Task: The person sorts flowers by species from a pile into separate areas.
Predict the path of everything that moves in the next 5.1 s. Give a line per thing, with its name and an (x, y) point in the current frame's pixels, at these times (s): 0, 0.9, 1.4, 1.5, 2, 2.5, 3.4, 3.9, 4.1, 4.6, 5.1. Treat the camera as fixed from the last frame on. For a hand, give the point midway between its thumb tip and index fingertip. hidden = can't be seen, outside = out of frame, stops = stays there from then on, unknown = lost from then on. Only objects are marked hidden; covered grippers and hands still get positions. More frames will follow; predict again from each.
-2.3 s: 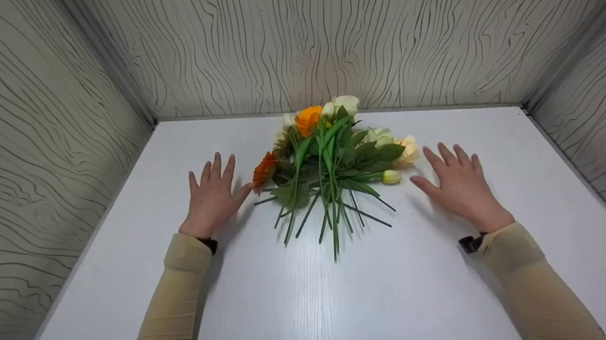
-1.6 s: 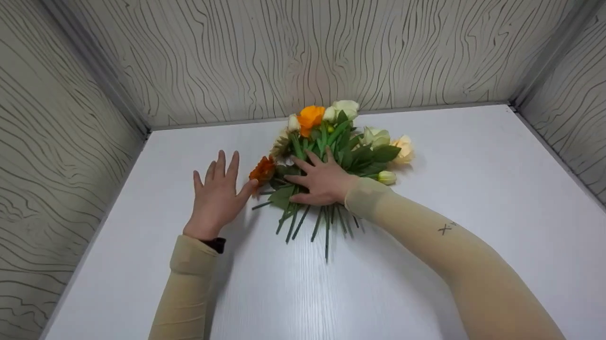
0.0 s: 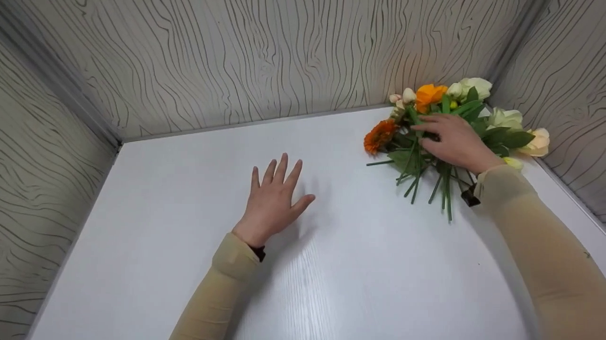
pale pink tulip: (416, 135) (418, 145) (432, 145) (439, 139) (314, 156) (292, 161) (270, 162) (164, 187) (158, 189) stops
white tulip: (447, 113) (439, 137) stops
right hand: (422, 143) (426, 180) (439, 166) (440, 161) (343, 194) (329, 211) (328, 204) (331, 202) (331, 202) (333, 201) (376, 164)

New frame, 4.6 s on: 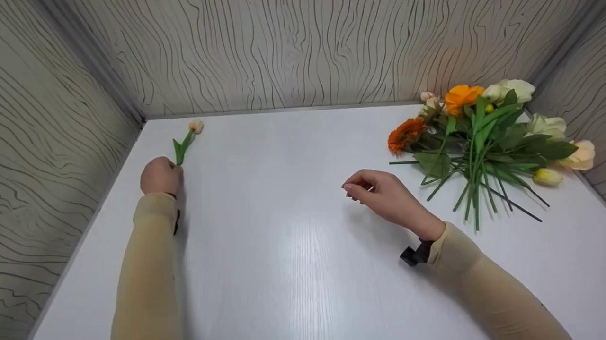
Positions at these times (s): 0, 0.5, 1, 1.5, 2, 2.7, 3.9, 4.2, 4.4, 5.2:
white tulip: (475, 140) (475, 140) (475, 140) (475, 140) (474, 145) (471, 145) (409, 139) (344, 153) (343, 154) (326, 139)
left hand: (184, 178) (243, 149) (339, 182) unknown
right hand: (353, 197) (401, 163) (490, 152) (482, 182) (486, 187) (479, 175) (412, 173) (368, 193) (362, 198) (351, 211)

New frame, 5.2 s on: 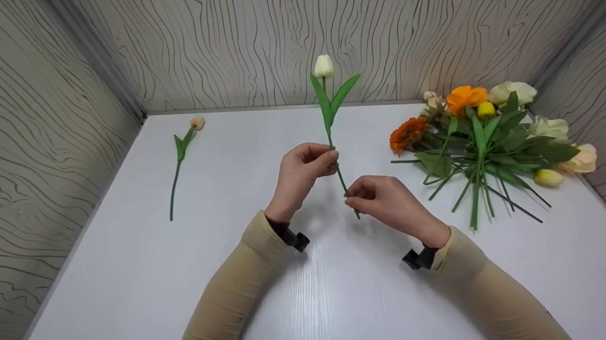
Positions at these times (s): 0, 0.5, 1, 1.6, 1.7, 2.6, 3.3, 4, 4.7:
white tulip: (329, 137) (225, 148) (192, 161) (188, 157) stops
yellow tulip: (481, 157) (481, 157) (481, 157) (481, 157) (481, 157) (481, 157) (483, 157) (492, 150) (387, 130)
left hand: (341, 161) (232, 163) (195, 172) (188, 167) (188, 167) (306, 164) (374, 202) (373, 203) (374, 196)
right hand: (352, 209) (357, 195) (359, 196) (358, 198) (358, 199) (408, 167) (485, 184) (494, 174) (391, 156)

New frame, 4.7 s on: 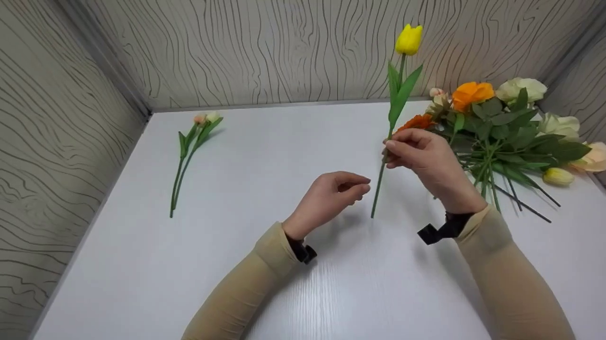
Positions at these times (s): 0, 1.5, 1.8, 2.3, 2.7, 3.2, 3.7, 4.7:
yellow tulip: (391, 127) (323, 138) (228, 147) (204, 157) stops
left hand: (378, 194) (312, 182) (224, 180) (197, 189) (200, 187) (276, 169) (373, 195) (405, 219)
right hand: (395, 154) (383, 153) (383, 153) (381, 155) (380, 158) (386, 156) (451, 144) (497, 165)

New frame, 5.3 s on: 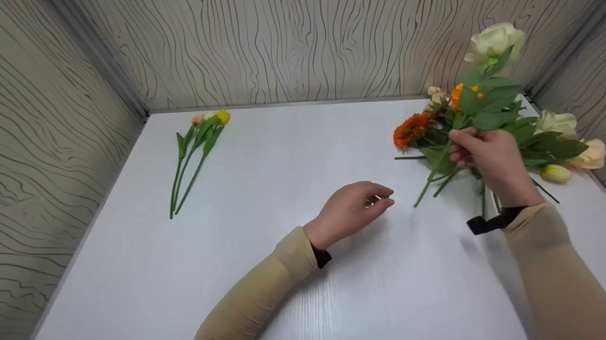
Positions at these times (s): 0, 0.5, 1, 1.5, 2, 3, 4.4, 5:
white rose with leaves: (466, 117) (395, 121) (392, 126) (386, 133) (350, 133) (276, 154) stops
left hand: (400, 207) (389, 190) (390, 199) (386, 195) (346, 186) (281, 190) (446, 230) (442, 230)
right hand: (456, 145) (397, 151) (395, 147) (390, 151) (387, 151) (385, 153) (499, 164) (494, 167)

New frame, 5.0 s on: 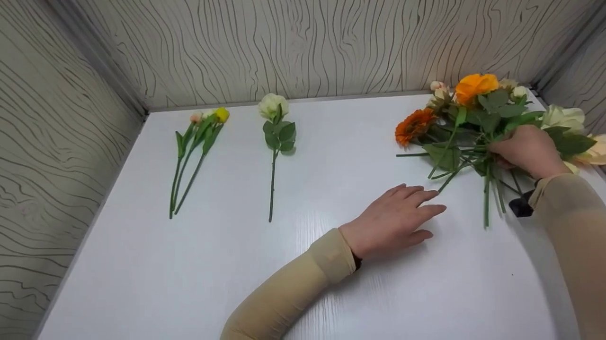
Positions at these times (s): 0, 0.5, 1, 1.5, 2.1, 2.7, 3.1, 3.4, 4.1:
orange rose with leaves: (488, 132) (478, 116) (395, 115) (396, 120) (389, 128) (364, 128) (296, 137) (285, 147) (285, 149)
left hand: (444, 229) (431, 215) (392, 199) (393, 208) (386, 194) (360, 188) (300, 182) (292, 186) (302, 178)
right hand: (498, 164) (480, 141) (394, 147) (399, 142) (392, 148) (390, 145) (389, 145) (388, 146) (387, 153)

